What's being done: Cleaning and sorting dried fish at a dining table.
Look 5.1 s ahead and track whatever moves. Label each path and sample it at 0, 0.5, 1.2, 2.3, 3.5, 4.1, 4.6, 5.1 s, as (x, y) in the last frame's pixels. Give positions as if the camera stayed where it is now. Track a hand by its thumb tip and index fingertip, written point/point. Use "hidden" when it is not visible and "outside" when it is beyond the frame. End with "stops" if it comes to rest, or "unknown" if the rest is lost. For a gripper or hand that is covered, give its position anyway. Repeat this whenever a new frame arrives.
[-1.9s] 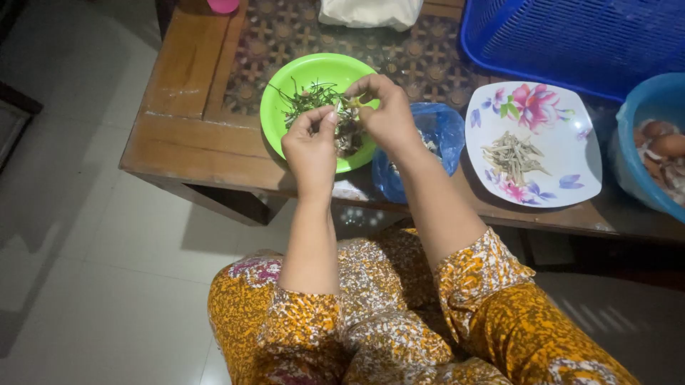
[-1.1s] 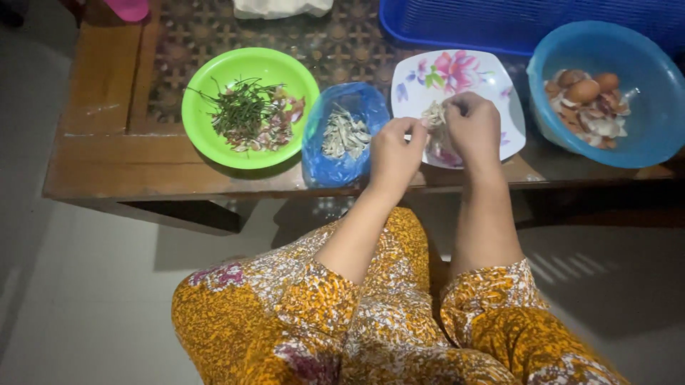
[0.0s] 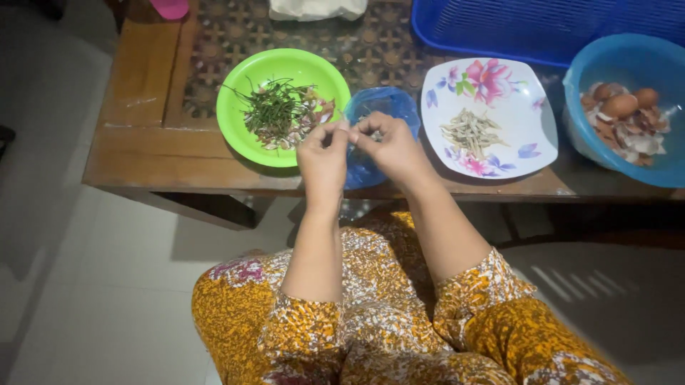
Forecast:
small dried fish: (349, 128) (301, 121) (296, 124) hidden hidden hidden hidden hidden
small dried fish: hidden hidden hidden hidden (383, 124) (346, 128) (302, 114) (293, 124)
left hand: (343, 126)/(347, 126) (296, 129)/(295, 126) (292, 130)/(289, 128) (445, 146)/(443, 132) (355, 134)/(358, 121) (343, 126)/(341, 122) (296, 121)/(294, 117) (288, 129)/(284, 123)
right hand: (351, 138)/(356, 138) (306, 121)/(306, 122) (298, 119)/(296, 121) (469, 128)/(466, 113) (385, 128)/(386, 117) (352, 128)/(349, 123) (308, 116)/(306, 113) (297, 121)/(294, 124)

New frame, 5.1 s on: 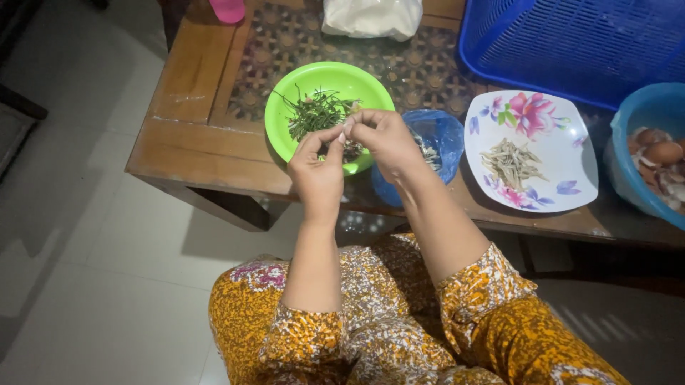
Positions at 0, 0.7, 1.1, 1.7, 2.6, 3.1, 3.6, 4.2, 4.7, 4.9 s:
small dried fish: (346, 130) (336, 132) (341, 132) (338, 132) (334, 132) (331, 130) (335, 130) (345, 119) hidden hidden
left hand: (342, 135)/(339, 129) (331, 137)/(329, 129) (334, 139)/(335, 133) (330, 140)/(330, 131) (328, 137)/(327, 129) (326, 134)/(325, 128) (330, 134)/(328, 127) (329, 133)/(326, 125) (454, 149)/(457, 138) (503, 176)/(503, 154)
right hand: (348, 128)/(345, 131) (343, 131)/(339, 132) (343, 128)/(339, 133) (342, 131)/(338, 133) (344, 126)/(336, 129) (340, 128)/(335, 128) (337, 130)/(335, 131) (347, 119)/(353, 128) (457, 139)/(456, 138) (515, 156)/(515, 151)

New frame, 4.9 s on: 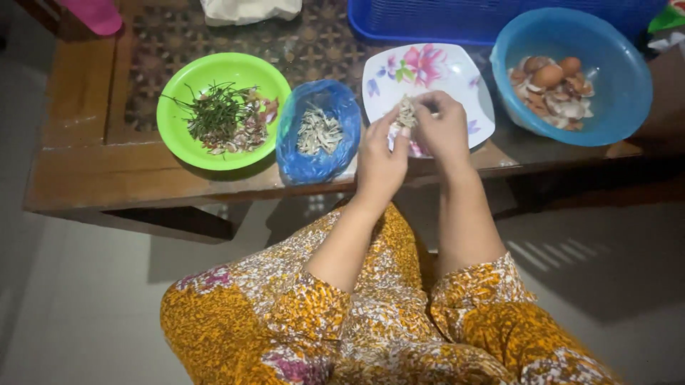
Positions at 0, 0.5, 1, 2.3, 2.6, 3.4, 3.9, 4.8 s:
small dried fish: hidden hidden (307, 121) (298, 110) hidden hidden hidden hidden
small dried fish: hidden hidden hidden hidden hidden hidden (279, 117) (219, 129)
left hand: (403, 129)/(397, 107) (288, 129)/(285, 113) (283, 137)/(285, 125) (292, 118)/(294, 112) (391, 135)/(386, 118) (280, 133)/(282, 117) (276, 121)/(273, 107) (215, 136)/(215, 128)
right hand: (418, 106)/(418, 101) (320, 128)/(324, 123) (312, 121)/(315, 119) (301, 101)/(299, 102) (418, 97)/(420, 96) (318, 133)/(317, 126) (283, 110)/(284, 107) (223, 126)/(221, 127)

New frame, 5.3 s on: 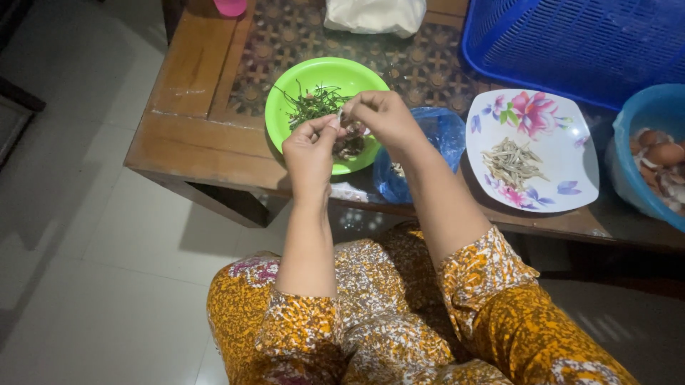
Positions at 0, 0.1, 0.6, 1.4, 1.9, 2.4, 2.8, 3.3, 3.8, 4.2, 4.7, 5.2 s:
small dried fish: (340, 117) (339, 116) (339, 117) (336, 114) (338, 114) (337, 114) (455, 127) hidden hidden hidden hidden hidden
small dried fish: hidden hidden hidden hidden hidden hidden hidden hidden hidden hidden (422, 144) (385, 133)
left hand: (335, 121)/(335, 116) (335, 122)/(336, 116) (333, 122)/(335, 117) (331, 120)/(331, 113) (332, 121)/(332, 114) (332, 119)/(332, 112) (451, 136)/(454, 122) (448, 150)/(448, 134) (417, 183)/(428, 177) (409, 183)/(422, 177) (394, 153)/(404, 139) (383, 135)/(382, 126)
right hand: (349, 109)/(343, 115) (346, 111)/(343, 117) (351, 113)/(344, 115) (340, 112)/(338, 113) (342, 116)/(337, 119) (358, 118)/(351, 99) (460, 122)/(459, 117) (474, 140)/(475, 127) (444, 157)/(443, 151) (435, 163)/(431, 156) (429, 151)/(433, 145) (387, 138)/(383, 135)

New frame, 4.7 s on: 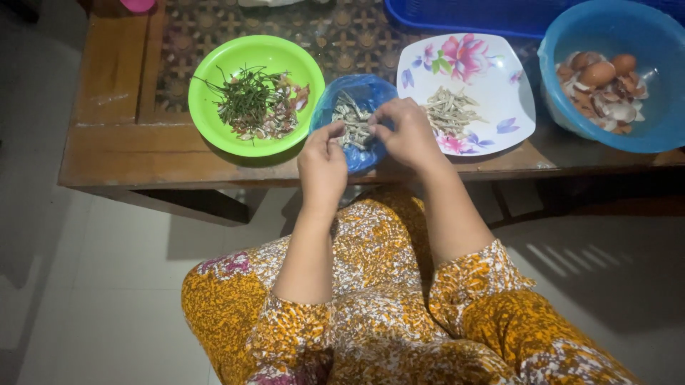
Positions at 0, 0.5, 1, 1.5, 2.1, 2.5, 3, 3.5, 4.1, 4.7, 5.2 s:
small dried fish: (363, 125) (317, 124) (274, 119) (263, 115) (259, 113) (257, 115) (297, 106) hidden hidden hidden hidden
small dried fish: hidden hidden hidden hidden hidden hidden hidden hidden hidden (327, 120) (285, 117)
left hand: (333, 142)/(341, 125) (315, 126)/(312, 116) (271, 123)/(268, 115) (261, 120)/(257, 113) (259, 119)/(254, 112) (259, 121)/(253, 113) (298, 110)/(293, 105) (443, 137)/(446, 122) (331, 120)/(333, 106) (319, 121)/(319, 117) (277, 121)/(279, 121)
right hand: (372, 131)/(375, 125) (319, 129)/(316, 126) (279, 116)/(278, 116) (265, 114)/(266, 116) (265, 110)/(263, 115) (278, 107)/(274, 110) (299, 103)/(299, 102) (459, 109)/(460, 103) (363, 149)/(366, 140) (332, 122)/(330, 114) (292, 115)/(287, 108)

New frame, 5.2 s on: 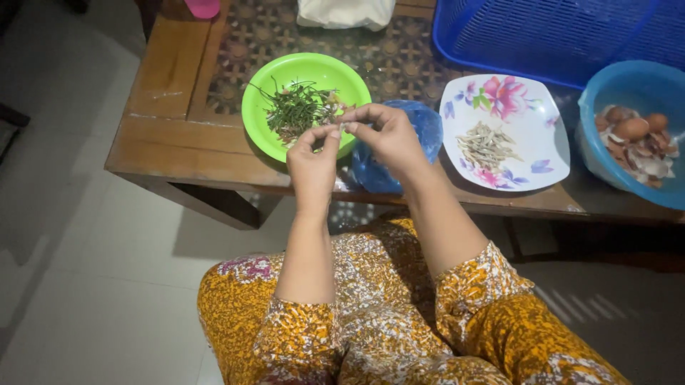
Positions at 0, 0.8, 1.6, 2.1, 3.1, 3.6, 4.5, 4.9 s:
small dried fish: (341, 127) (322, 129) (317, 127) (313, 126) (317, 123) (316, 120) (363, 119) (455, 125)
left hand: (334, 130)/(335, 130) (318, 132)/(318, 125) (313, 130)/(311, 127) (308, 127)/(309, 126) (314, 128)/(310, 120) (314, 127)/(311, 119) (359, 123)/(358, 117) (452, 125)/(446, 121)
right hand: (349, 126)/(345, 120) (326, 126)/(327, 124) (321, 129)/(322, 125) (320, 129)/(320, 129) (321, 124)/(321, 123) (320, 120)/(320, 125) (369, 122)/(367, 119) (459, 128)/(457, 127)

